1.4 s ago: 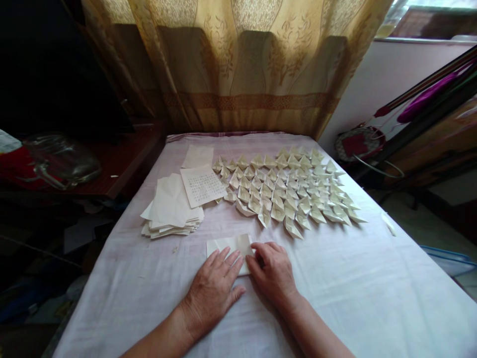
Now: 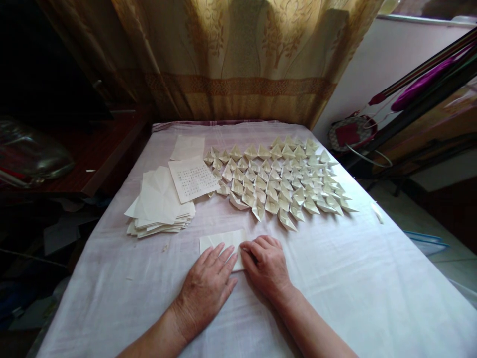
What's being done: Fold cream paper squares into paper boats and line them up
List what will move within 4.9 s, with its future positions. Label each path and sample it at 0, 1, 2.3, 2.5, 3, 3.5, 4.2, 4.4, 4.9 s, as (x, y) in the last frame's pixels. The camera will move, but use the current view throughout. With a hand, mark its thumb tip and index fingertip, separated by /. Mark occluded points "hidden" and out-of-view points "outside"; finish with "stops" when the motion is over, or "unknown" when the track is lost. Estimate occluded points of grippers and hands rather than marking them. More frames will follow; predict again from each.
left hand: (236, 277)/(239, 256) (235, 277)/(239, 256) (233, 276)/(240, 256) (233, 276)/(240, 256) (234, 277)/(239, 256) (234, 276)/(239, 255) (235, 276)/(238, 256) (235, 277)/(239, 256) (234, 287)/(243, 266)
right hand: (245, 249)/(241, 251) (246, 249)/(242, 254) (246, 250)/(242, 252) (246, 249)/(242, 253) (247, 250)/(242, 253) (246, 249)/(242, 252) (241, 257)/(242, 251) (248, 262)/(243, 253) (251, 261)/(245, 253)

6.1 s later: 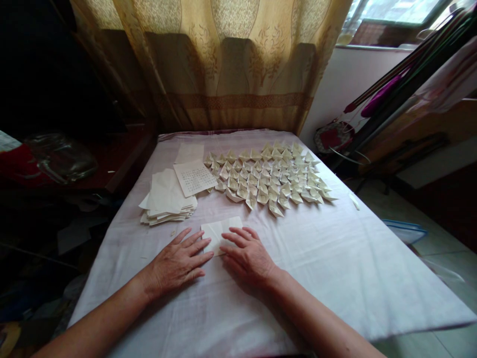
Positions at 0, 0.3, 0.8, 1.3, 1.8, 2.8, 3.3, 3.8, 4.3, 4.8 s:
left hand: (204, 274)/(214, 256) (202, 275)/(213, 257) (200, 275)/(211, 259) (229, 259)/(222, 256) (232, 244)/(231, 253) (210, 259)/(216, 256) (211, 240)/(211, 220) (219, 248)/(226, 240) stops
right hand: (227, 257)/(219, 250) (239, 261)/(230, 256) (252, 254)/(243, 250) (252, 250)/(245, 249) (253, 249)/(244, 246) (243, 253)/(234, 251) (240, 233)/(236, 220) (238, 231)/(236, 238) stops

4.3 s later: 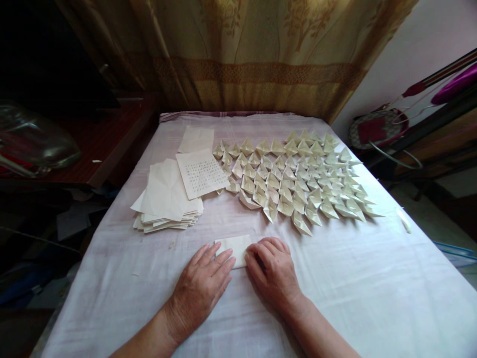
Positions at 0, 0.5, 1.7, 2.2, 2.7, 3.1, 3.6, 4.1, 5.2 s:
left hand: (226, 273)/(237, 261) (227, 273)/(237, 261) (220, 261)/(226, 261) (220, 261)/(228, 256) (219, 265)/(236, 266) (218, 294)/(234, 267) (213, 280)/(222, 252) (209, 260)/(221, 249) (210, 283)/(222, 259)
right hand: (250, 253)/(249, 259) (250, 253)/(249, 259) (249, 253)/(249, 255) (240, 259)/(245, 248) (249, 267)/(242, 245) (239, 298)/(231, 259) (238, 298)/(231, 259) (233, 292)/(227, 257) (244, 296)/(241, 259)

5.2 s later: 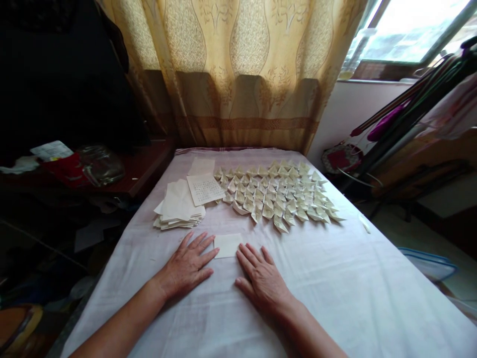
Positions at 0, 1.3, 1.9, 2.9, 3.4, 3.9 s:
cream paper square being folded: (228, 245) (228, 247) (228, 256) (232, 253) (225, 255) (224, 253)
left hand: (210, 270)/(219, 251) (197, 246)/(201, 238) (217, 266)/(220, 252) (221, 268)/(223, 249) (222, 269)/(226, 261) (216, 263)/(217, 265)
right hand: (236, 279)/(234, 252) (239, 276)/(235, 256) (234, 262)/(232, 248) (235, 264)/(230, 258) (231, 266)/(225, 260) (234, 263)/(230, 264)

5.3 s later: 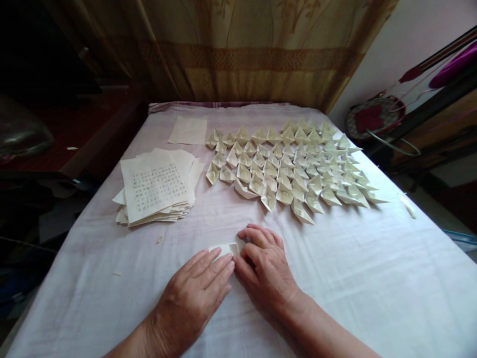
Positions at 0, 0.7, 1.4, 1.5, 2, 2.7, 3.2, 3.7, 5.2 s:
left hand: (227, 284)/(237, 267) (226, 284)/(236, 266) (225, 284)/(236, 265) (225, 285)/(237, 265) (225, 303)/(236, 269) (210, 309)/(222, 274) (210, 298)/(219, 278) (216, 268)/(217, 252) (212, 259)/(224, 256)
right hand: (236, 254)/(240, 264) (239, 252)/(236, 253) (238, 260)/(233, 249) (237, 260)/(232, 249) (241, 259)/(232, 247) (222, 266)/(232, 249) (239, 263)/(235, 243) (237, 265)/(234, 243) (239, 263)/(224, 259)

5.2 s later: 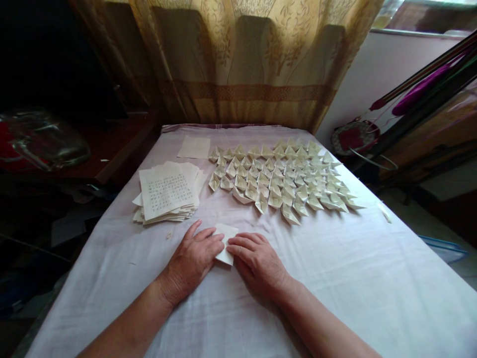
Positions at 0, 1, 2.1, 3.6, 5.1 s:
left hand: (212, 253)/(223, 250) (221, 258)/(221, 258) (217, 254)/(223, 233) (216, 288)/(227, 260) (203, 268)/(216, 262)
right hand: (235, 255)/(223, 251) (232, 257)/(230, 260) (239, 249)/(235, 240) (236, 288)/(226, 253) (235, 287)/(228, 248)

